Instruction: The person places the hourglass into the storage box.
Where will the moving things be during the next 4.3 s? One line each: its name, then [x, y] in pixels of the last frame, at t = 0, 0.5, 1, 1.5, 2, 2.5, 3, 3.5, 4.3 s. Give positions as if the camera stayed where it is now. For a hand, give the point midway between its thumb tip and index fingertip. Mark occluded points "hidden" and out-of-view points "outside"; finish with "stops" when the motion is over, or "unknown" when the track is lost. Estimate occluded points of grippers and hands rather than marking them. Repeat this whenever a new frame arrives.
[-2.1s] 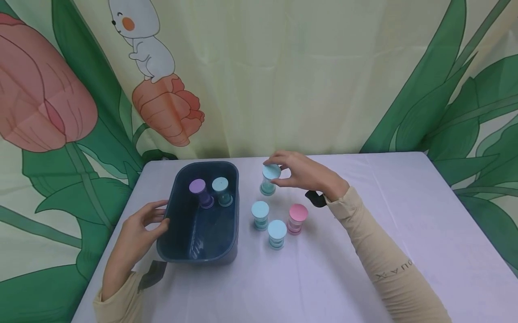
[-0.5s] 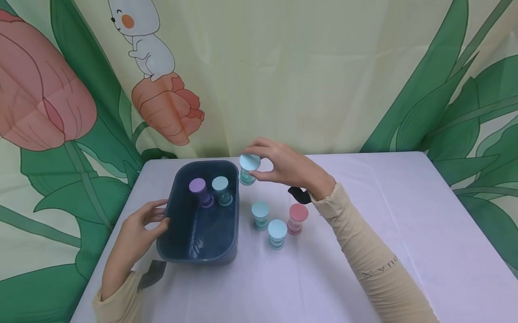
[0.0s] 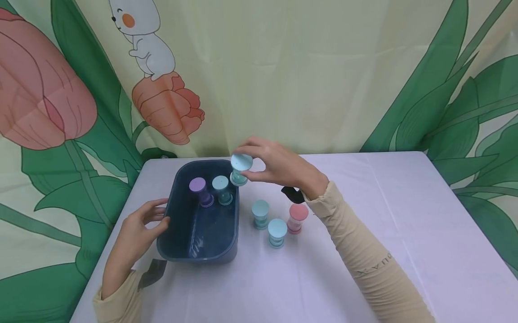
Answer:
light blue hourglass: [240, 169] [231, 172] [225, 178] [219, 186] [213, 191] [208, 196] [208, 201] [204, 201] [201, 206]
right hand: [241, 166] [231, 169] [224, 174] [219, 183] [211, 190] [204, 194] [201, 198] [197, 198] [195, 202]

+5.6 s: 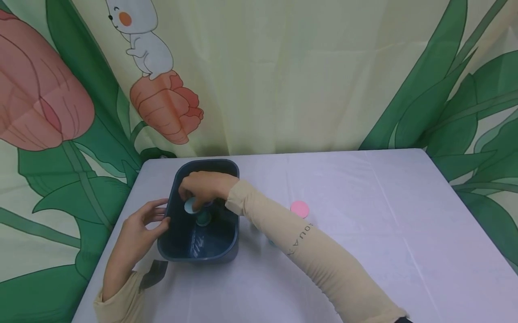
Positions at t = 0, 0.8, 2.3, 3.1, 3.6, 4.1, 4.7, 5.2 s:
right hand: [190, 206] [188, 199] [222, 193] [244, 197] [252, 201] [255, 206] stops

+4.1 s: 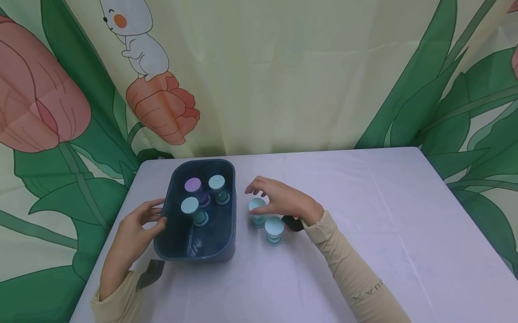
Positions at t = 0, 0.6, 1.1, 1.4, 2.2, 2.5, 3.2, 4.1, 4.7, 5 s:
light blue hourglass: [257, 213] [257, 213] [256, 211] [254, 206] [256, 195] [252, 191] [250, 183] [238, 182] [229, 182] [226, 186]
right hand: [251, 206] [255, 210] [254, 208] [252, 204] [253, 193] [250, 190] [247, 181] [235, 177] [226, 179] [223, 183]

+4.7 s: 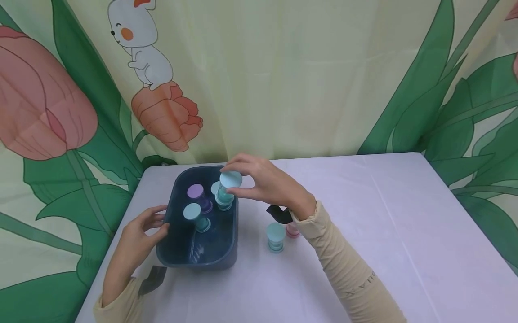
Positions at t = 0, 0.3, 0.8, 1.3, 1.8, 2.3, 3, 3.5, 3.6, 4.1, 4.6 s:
light blue hourglass: [228, 188] [225, 192] [219, 196] [218, 201] [218, 204] [218, 208] [218, 211] stops
right hand: [227, 185] [224, 189] [218, 195] [216, 199] [214, 204] [213, 207] [212, 210] [212, 213] [212, 213] [212, 212] [211, 209]

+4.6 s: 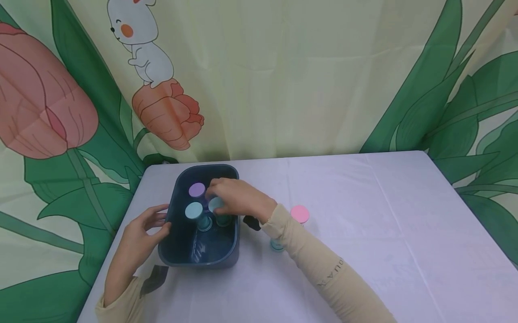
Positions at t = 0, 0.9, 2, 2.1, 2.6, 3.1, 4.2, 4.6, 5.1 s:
light blue hourglass: [276, 245] [276, 245] [276, 245] [276, 245] [276, 245] [276, 245] [279, 238] [278, 237] [271, 228]
right hand: [213, 208] [226, 204] [252, 209] [254, 210] [267, 218] [274, 224] [274, 238] [274, 239] [271, 226]

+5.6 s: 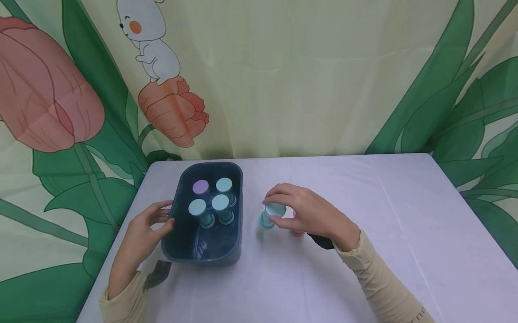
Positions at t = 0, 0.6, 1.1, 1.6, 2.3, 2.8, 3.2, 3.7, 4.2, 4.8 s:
light blue hourglass: [272, 214] [264, 205] [261, 200] [255, 198] [238, 204] [225, 209] [217, 214] [205, 219] [198, 223] [191, 226]
right hand: [270, 214] [263, 204] [259, 199] [254, 198] [236, 204] [221, 209] [213, 214] [199, 221] [188, 224] [181, 228]

